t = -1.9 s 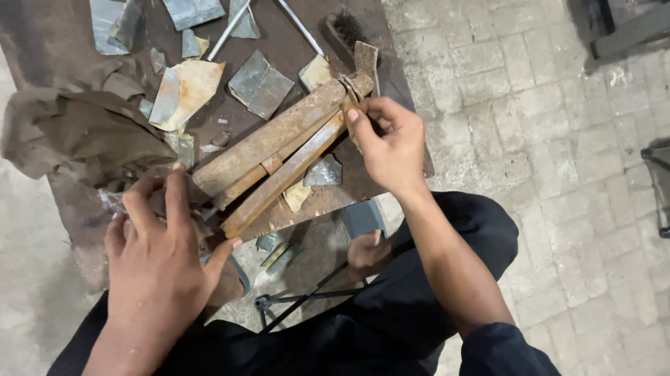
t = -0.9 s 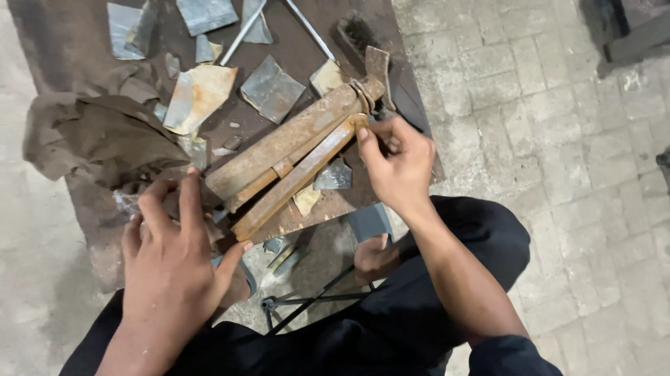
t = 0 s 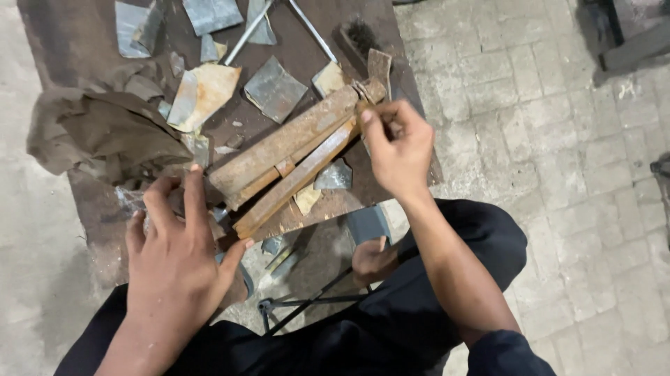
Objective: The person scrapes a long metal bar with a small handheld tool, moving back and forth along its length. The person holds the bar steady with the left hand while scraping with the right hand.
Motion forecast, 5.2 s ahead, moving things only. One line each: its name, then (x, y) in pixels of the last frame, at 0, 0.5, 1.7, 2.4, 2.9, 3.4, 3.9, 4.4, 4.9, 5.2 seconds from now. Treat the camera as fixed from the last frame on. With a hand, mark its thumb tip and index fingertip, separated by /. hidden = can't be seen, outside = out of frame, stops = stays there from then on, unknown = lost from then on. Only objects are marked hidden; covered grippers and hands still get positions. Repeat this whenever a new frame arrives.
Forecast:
right hand: (366, 111)/(367, 122) (372, 110)/(377, 123) (369, 108)/(371, 120) (373, 106)/(375, 119) (366, 113)/(368, 125) (367, 113)/(367, 124) (367, 113)/(368, 124) (368, 118)/(371, 130) (372, 111)/(373, 126) (373, 108)/(385, 131)

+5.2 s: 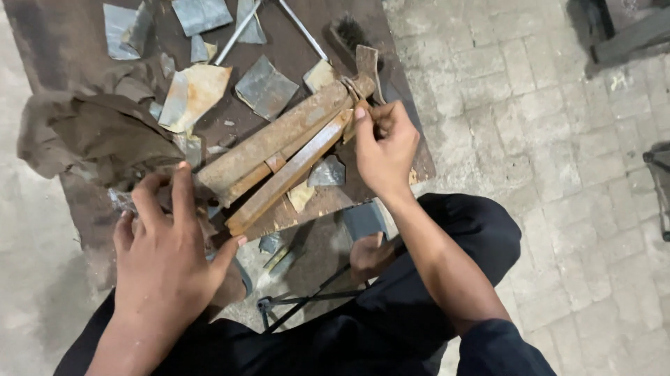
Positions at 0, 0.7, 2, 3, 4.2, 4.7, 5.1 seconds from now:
right hand: (363, 107)/(375, 130) (367, 111)/(372, 120) (368, 108)/(365, 104) (364, 110)/(366, 111) (365, 112)/(368, 119) (367, 110)/(368, 123) (362, 114)/(356, 125)

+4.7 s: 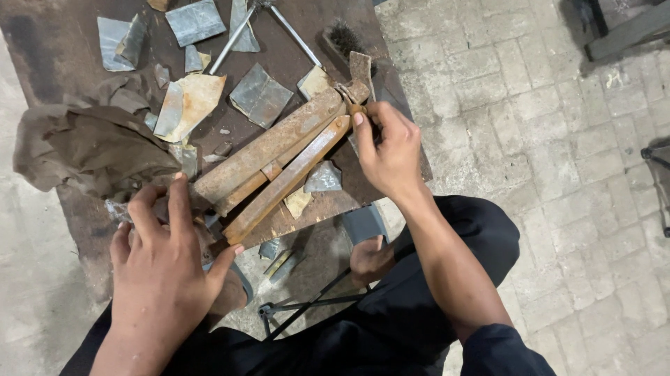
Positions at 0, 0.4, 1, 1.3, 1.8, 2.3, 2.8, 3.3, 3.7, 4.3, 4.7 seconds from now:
small brown sandpaper piece: (356, 111) (353, 117) (348, 121) (347, 121) (346, 133) (349, 121) (350, 115) (328, 137) (337, 126) (339, 124) (320, 144)
right hand: (361, 113)/(363, 125) (357, 117)/(351, 128) (350, 123)/(349, 131) (350, 124)/(352, 136) (355, 122)/(357, 144) (357, 114)/(362, 137) (360, 109)/(354, 105) (349, 124)/(331, 126) (360, 110)/(343, 114) (353, 114)/(338, 116) (351, 133)/(325, 134)

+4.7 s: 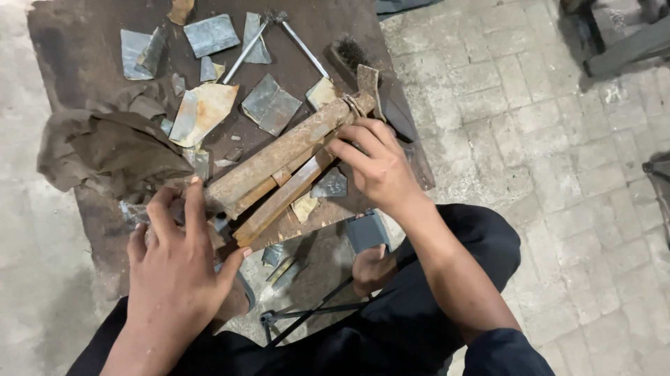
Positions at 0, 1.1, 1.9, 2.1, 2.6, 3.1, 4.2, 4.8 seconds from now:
small brown sandpaper piece: (328, 153) (333, 148) (346, 137) (347, 134) (333, 151) (337, 144) (345, 138) (344, 138)
right hand: (358, 143)/(333, 143) (360, 133)/(337, 135) (369, 119)/(351, 123) (369, 121)/(351, 118) (373, 137)/(335, 138) (368, 132)/(337, 132) (368, 125)/(349, 125) (383, 129)/(349, 121)

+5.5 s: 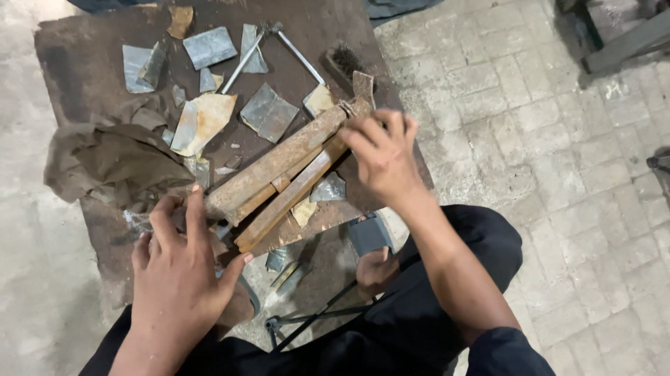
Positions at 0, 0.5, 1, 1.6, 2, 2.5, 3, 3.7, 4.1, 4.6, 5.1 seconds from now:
small brown sandpaper piece: (337, 145) (327, 155) (343, 138) (341, 138) (327, 156) (336, 144) (343, 138) (326, 155) (337, 146) (325, 157) (338, 144)
right hand: (361, 131)/(341, 135) (351, 141)/(334, 145) (380, 125)/(349, 125) (367, 125)/(343, 129) (366, 140)/(329, 145) (368, 128)/(339, 133) (372, 126)/(349, 124) (354, 139)/(330, 142) (371, 129)/(340, 136) (364, 144)/(329, 147) (367, 125)/(340, 131)

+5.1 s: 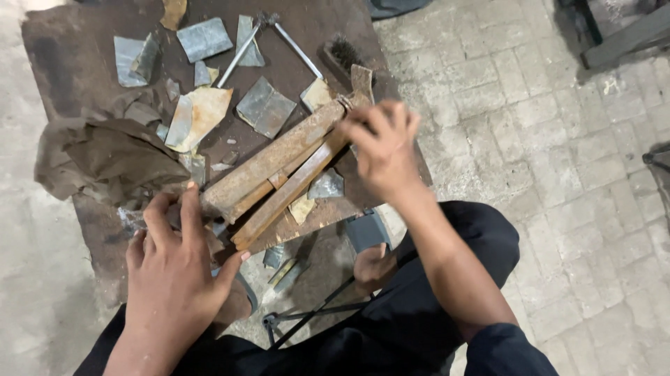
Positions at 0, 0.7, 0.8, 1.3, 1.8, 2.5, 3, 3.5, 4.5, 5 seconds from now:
small brown sandpaper piece: (336, 139) (329, 147) (341, 132) (331, 145) (326, 150) (331, 147) (325, 153) (336, 143) (332, 145) (324, 152)
right hand: (366, 120)/(338, 125) (366, 133)/(328, 139) (369, 119)/(345, 120) (364, 131)/(330, 136) (347, 136)/(329, 140) (359, 132)/(333, 136) (352, 142)/(327, 145) (363, 129)/(339, 128) (370, 132)/(336, 135) (351, 139)/(326, 142)

